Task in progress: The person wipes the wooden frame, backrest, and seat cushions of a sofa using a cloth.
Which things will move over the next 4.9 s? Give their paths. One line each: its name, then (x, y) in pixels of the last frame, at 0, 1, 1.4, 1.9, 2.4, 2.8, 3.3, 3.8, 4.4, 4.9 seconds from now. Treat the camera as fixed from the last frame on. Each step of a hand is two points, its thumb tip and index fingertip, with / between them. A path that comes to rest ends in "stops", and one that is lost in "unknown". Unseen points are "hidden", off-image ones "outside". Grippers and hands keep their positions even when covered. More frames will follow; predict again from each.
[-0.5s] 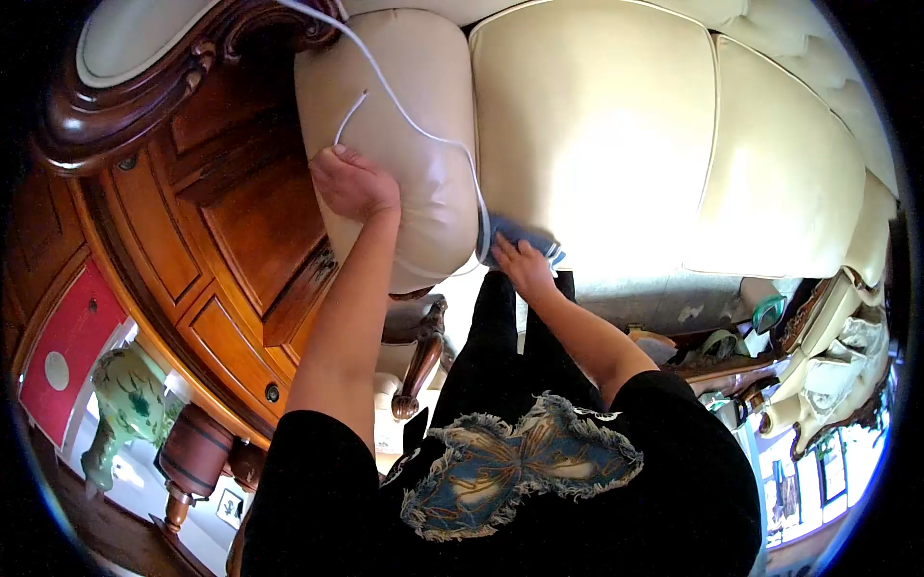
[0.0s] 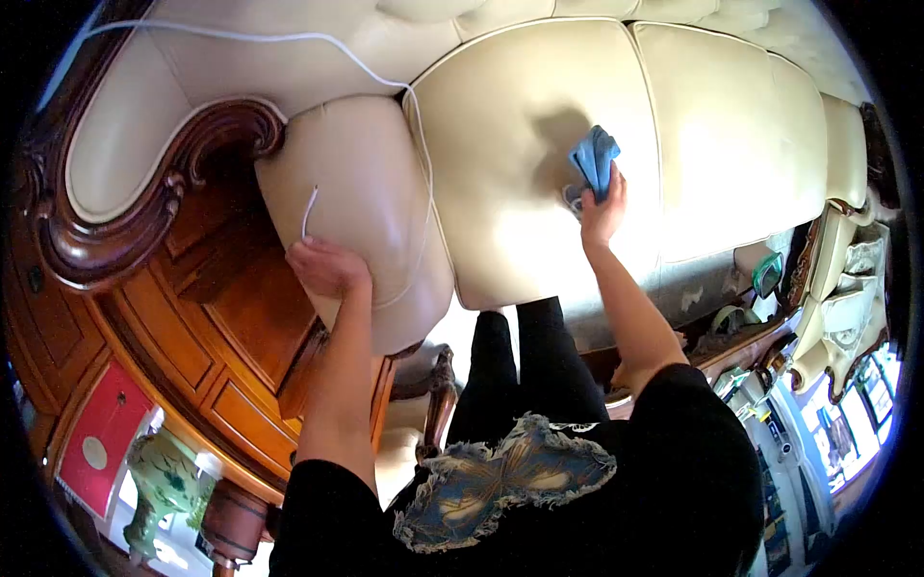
blue cleaning cloth: (592, 162) (645, 101) (534, 243) (678, 201) (636, 329) (497, 308) (662, 329) (588, 435) (615, 449) (623, 444)
white charging cable: (413, 98) (418, 82) (423, 90) (434, 101) (457, 123) (475, 152) (488, 165) (544, 355) (643, 372) (608, 334)
left hand: (308, 236)/(308, 245) (313, 229)/(313, 242) (311, 231)/(309, 245) (315, 236)/(310, 243) (320, 238)/(315, 243) (337, 251)/(326, 253) (337, 255)/(345, 262) (487, 297)/(480, 306) (597, 310)/(590, 320) (542, 282)/(538, 293)
right hand: (587, 190)/(610, 161) (648, 128)/(656, 103) (544, 265)/(524, 248) (676, 230)/(683, 204) (639, 330)/(648, 321) (508, 301)/(510, 297) (658, 338)/(657, 335) (591, 440)/(594, 433) (617, 452)/(621, 446) (625, 449)/(628, 442)

